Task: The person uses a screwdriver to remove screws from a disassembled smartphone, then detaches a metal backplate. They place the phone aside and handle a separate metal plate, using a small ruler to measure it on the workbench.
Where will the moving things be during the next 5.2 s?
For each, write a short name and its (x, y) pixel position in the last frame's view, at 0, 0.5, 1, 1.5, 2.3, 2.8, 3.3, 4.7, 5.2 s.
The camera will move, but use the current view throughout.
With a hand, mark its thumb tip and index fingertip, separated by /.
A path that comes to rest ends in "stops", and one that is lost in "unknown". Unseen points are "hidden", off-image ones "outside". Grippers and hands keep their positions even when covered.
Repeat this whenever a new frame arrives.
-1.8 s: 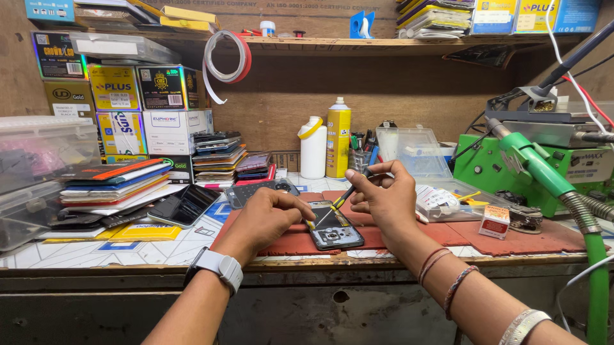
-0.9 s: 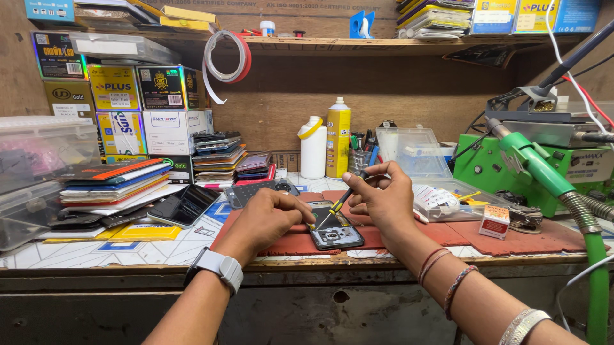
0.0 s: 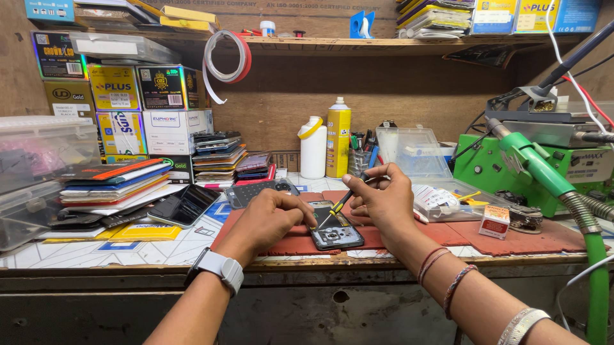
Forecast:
yellow and black precision screwdriver: (344, 199) (344, 199) (347, 196) (348, 196) (348, 196) (344, 195) (330, 185) (325, 186) (324, 186)
left hand: (298, 217)/(311, 224) (299, 216)/(312, 223) (299, 220)/(311, 224) (300, 222)/(310, 223) (302, 219)/(312, 223) (300, 215)/(312, 217) (314, 218)/(316, 219) stops
right hand: (346, 178)/(365, 177) (347, 177)/(368, 176) (353, 173)/(373, 173) (355, 172)/(375, 172) (355, 172)/(373, 171) (353, 170)/(368, 166) (331, 161)/(343, 150) (320, 165)/(331, 152) (318, 164)/(329, 152)

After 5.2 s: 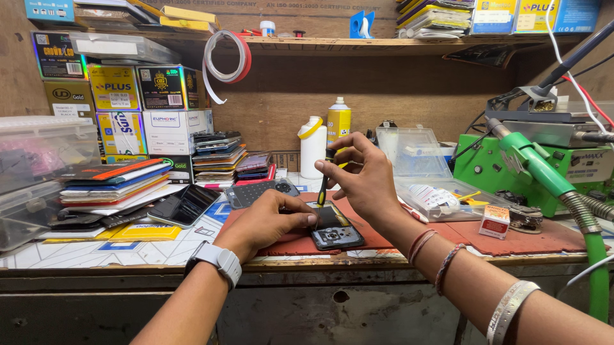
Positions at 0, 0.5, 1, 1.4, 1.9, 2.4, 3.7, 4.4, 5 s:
yellow and black precision screwdriver: (324, 186) (319, 187) (312, 188) (314, 188) (312, 189) (316, 189) (307, 189) (344, 190) (341, 187)
left hand: (313, 220)/(316, 219) (309, 213)/(314, 213) (293, 194)/(298, 195) (287, 192)/(292, 195) (289, 192)/(292, 195) (288, 193)/(291, 198) (289, 193)/(293, 198) (287, 217)/(282, 216) (286, 194)/(287, 198)
right hand: (319, 164)/(329, 151) (313, 173)/(323, 152) (303, 170)/(313, 151) (305, 170)/(314, 150) (303, 176)/(309, 151) (305, 172)/(321, 151) (307, 178)/(305, 150) (356, 173)/(372, 160) (362, 177)/(378, 169)

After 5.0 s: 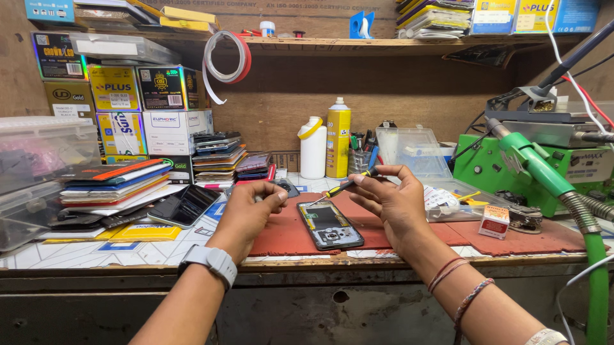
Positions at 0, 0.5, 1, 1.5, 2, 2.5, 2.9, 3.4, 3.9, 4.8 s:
left hand: (285, 194)/(286, 198) (291, 199)/(295, 194) (294, 201)/(296, 198) (293, 201)/(297, 198) (293, 201)/(297, 199) (293, 200)/(296, 197) (286, 196)/(290, 194) (294, 204)/(298, 198) (285, 188)/(292, 194) (292, 196)/(299, 202)
right hand: (361, 177)/(377, 169) (360, 178)/(375, 169) (362, 176)/(376, 168) (361, 176)/(376, 169) (360, 177)/(376, 170) (358, 180)/(378, 172) (351, 183)/(374, 177) (358, 175)/(378, 171) (367, 168)/(384, 162) (356, 164)/(372, 154)

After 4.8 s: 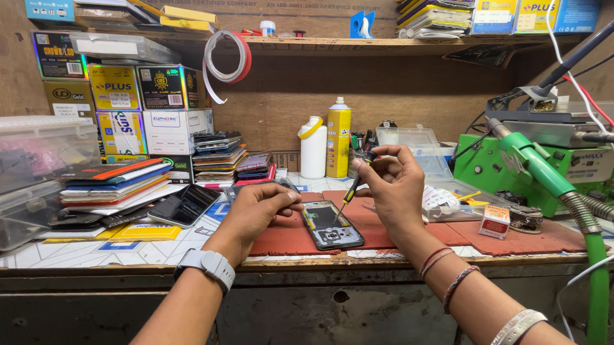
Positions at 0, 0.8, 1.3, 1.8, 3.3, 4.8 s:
yellow and black precision screwdriver: (352, 190) (351, 190) (351, 190) (351, 190) (349, 191) (333, 183)
left hand: (292, 195)/(299, 201) (292, 196)/(299, 202) (292, 197)/(300, 202) (293, 197)/(300, 203) (303, 203)/(305, 208) (287, 192)/(296, 198)
right hand: (356, 162)/(372, 152) (355, 163)/(371, 153) (356, 162)/(371, 154) (357, 162)/(372, 153) (352, 165)/(365, 153) (325, 173)/(336, 151)

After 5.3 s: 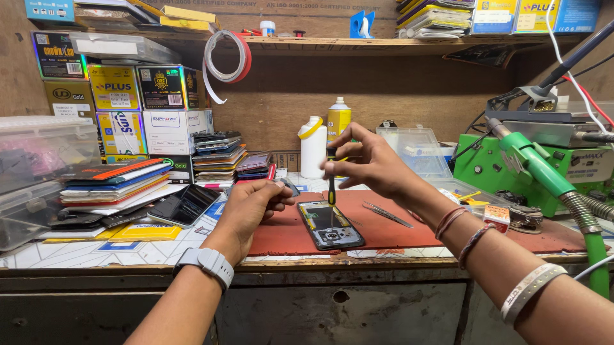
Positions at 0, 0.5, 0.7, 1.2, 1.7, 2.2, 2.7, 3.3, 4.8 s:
yellow and black precision screwdriver: (332, 183) (335, 183) (335, 183) (337, 183) (338, 183) (335, 183) (331, 183) (332, 183) (355, 193)
left hand: (278, 185)/(289, 195) (277, 184)/(288, 196) (276, 185)/(286, 193) (276, 186)/(286, 193) (277, 187)/(286, 194) (277, 187)/(287, 195) (278, 189)/(287, 197) (279, 191)/(288, 198) (292, 210)/(286, 215)
right hand: (327, 170)/(334, 150) (333, 174)/(340, 151) (331, 169)/(340, 150) (338, 169)/(349, 151) (331, 170)/(344, 152) (335, 175)/(342, 150) (331, 175)/(337, 150) (331, 175)/(337, 151) (368, 182)/(384, 168)

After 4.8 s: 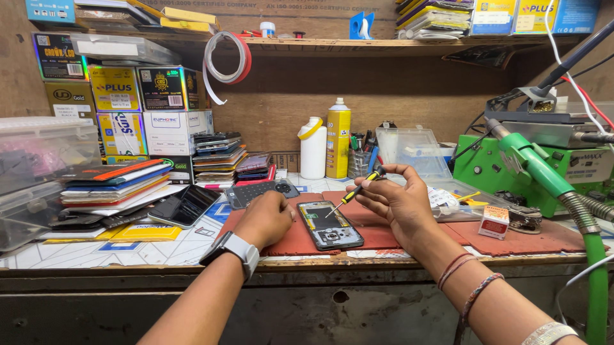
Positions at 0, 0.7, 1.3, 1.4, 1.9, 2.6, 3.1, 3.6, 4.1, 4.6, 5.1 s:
left hand: (292, 210)/(285, 215) (294, 215)/(289, 212) (295, 218)/(293, 215) (297, 216)/(293, 215) (307, 209)/(303, 214) (311, 207)/(310, 217) (312, 209)/(312, 219) (313, 211)/(314, 218) (305, 202)/(314, 210) (294, 199)/(300, 209) (299, 205)/(302, 213)
right hand: (367, 182)/(384, 168) (367, 182)/(384, 169) (368, 181)/(385, 169) (368, 181)/(385, 169) (373, 177)/(389, 166) (365, 181)/(381, 167) (364, 181)/(381, 167) (363, 180)/(382, 164) (366, 178)/(383, 163) (363, 174)/(371, 148) (358, 178)/(365, 150)

